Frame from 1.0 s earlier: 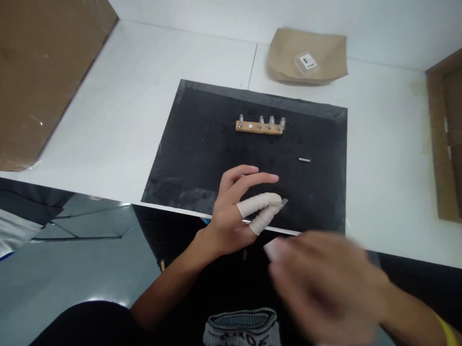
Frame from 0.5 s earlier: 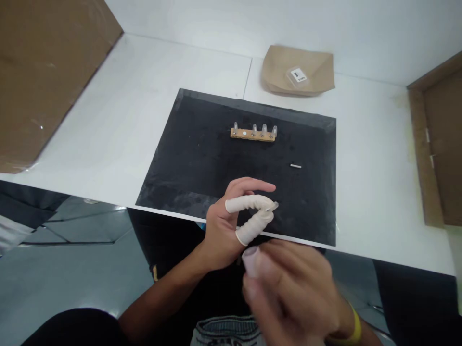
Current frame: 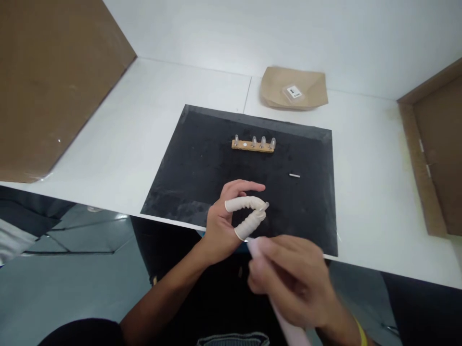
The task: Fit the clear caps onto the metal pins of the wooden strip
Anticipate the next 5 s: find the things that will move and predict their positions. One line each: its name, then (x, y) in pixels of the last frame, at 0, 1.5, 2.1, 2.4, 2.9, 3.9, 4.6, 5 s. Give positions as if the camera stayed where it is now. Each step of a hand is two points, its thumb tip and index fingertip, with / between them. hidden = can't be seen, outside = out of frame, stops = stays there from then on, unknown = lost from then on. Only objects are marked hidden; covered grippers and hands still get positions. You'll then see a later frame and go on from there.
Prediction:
clear plastic cap: (266, 206) (249, 142) stops
pink pen-shaped tool: hidden (296, 249) (291, 248) (290, 248) (289, 248) stops
left hand: (263, 210)/(265, 210) (246, 146)/(248, 143) (246, 147)/(247, 142) (244, 148)/(246, 142) (241, 155)/(248, 133) (246, 148)/(245, 143) (246, 150)/(246, 144) (248, 154)/(244, 147)

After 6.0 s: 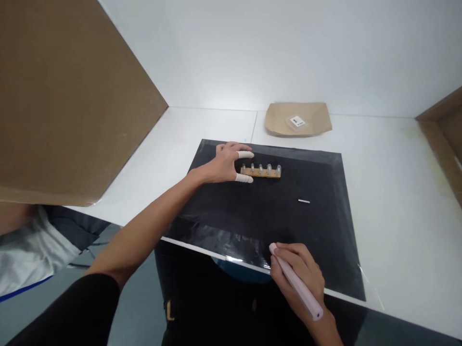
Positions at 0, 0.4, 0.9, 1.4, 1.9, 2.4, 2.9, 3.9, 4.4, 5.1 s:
pink pen-shaped tool: (296, 282) (296, 278) (296, 275) (302, 272) (320, 265) (259, 227) (224, 248) stops
left hand: (252, 182)/(254, 160) (173, 215)/(244, 187) (47, 280)/(231, 233) (182, 222)/(235, 202) (243, 184)/(242, 169) (245, 181)/(252, 153) (245, 177)/(250, 150) (245, 172)/(246, 171) (246, 172)/(246, 170) (245, 179)/(247, 158)
right hand: (277, 254)/(273, 252) (275, 253)/(273, 252) (276, 252)/(275, 250) (281, 250)/(279, 247) (293, 251)/(290, 242) (247, 231)/(231, 223) (216, 259)/(201, 257) (214, 257)/(202, 255) stops

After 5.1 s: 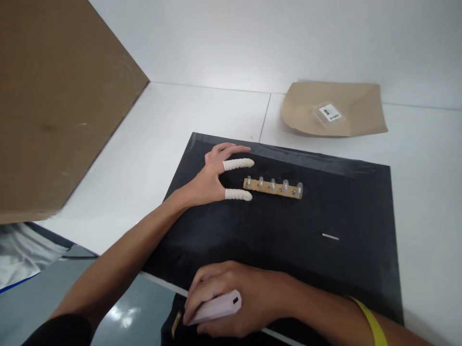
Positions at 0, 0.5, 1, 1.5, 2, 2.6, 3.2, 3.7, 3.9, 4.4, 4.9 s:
pink pen-shaped tool: (213, 309) (211, 309) (209, 309) (209, 309) (209, 309) (208, 310) (208, 308) (218, 306) outside hidden hidden
left hand: (250, 198)/(254, 167) (257, 181)/(260, 181) (258, 179)/(258, 183) (251, 175)/(251, 175) (258, 186)/(261, 183) (259, 177)/(259, 178) (257, 167)/(262, 161) (247, 205)/(253, 185) (261, 255)/(266, 224) unknown
right hand: (197, 343)/(185, 334) (197, 344)/(183, 334) outside/(182, 334) (197, 343)/(184, 332) outside/(185, 333) (196, 345)/(182, 333) outside/(186, 333) outside outside unknown

